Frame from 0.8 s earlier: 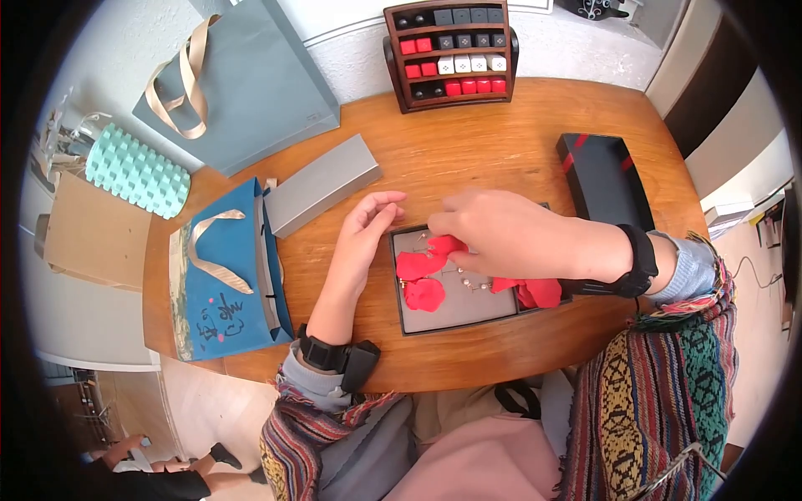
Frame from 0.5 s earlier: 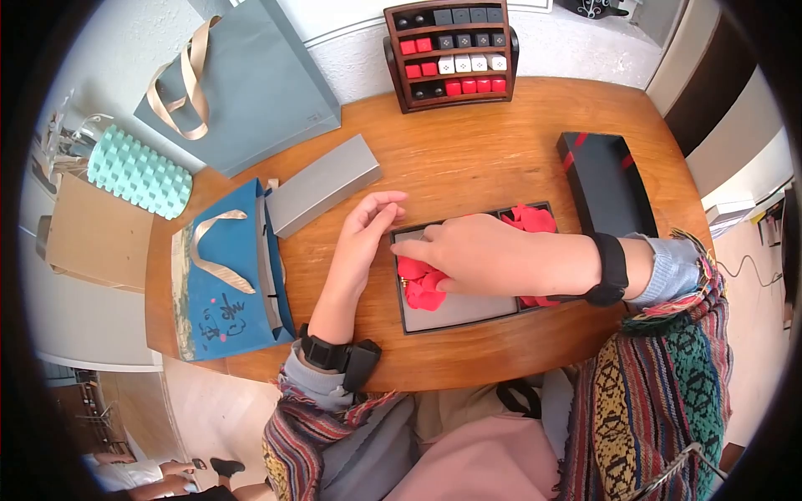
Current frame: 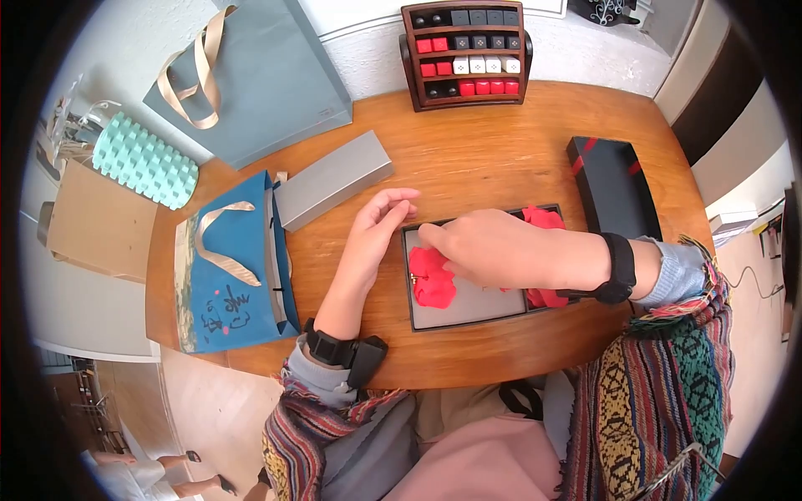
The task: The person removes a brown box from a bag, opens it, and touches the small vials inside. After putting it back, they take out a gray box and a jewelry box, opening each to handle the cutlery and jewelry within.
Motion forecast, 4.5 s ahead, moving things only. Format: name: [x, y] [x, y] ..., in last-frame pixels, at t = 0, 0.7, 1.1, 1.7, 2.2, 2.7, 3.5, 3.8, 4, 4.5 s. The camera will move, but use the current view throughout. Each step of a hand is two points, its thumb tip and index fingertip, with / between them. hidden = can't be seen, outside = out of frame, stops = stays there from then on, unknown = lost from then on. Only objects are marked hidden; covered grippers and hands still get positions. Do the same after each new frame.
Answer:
bunch of red fabric petals: [431, 277] [432, 291] [435, 292] [491, 267] [510, 269] [512, 269] [531, 275] [537, 276] [549, 275] [549, 275]
right hand: [456, 257]/[446, 248] [449, 287]/[433, 277] [449, 295]/[444, 289] [479, 250]/[471, 255] [554, 260]/[549, 251] [546, 269]/[542, 253] [545, 272]/[536, 261] [550, 266]/[543, 261] [549, 239]/[542, 232] [505, 229]/[502, 218]

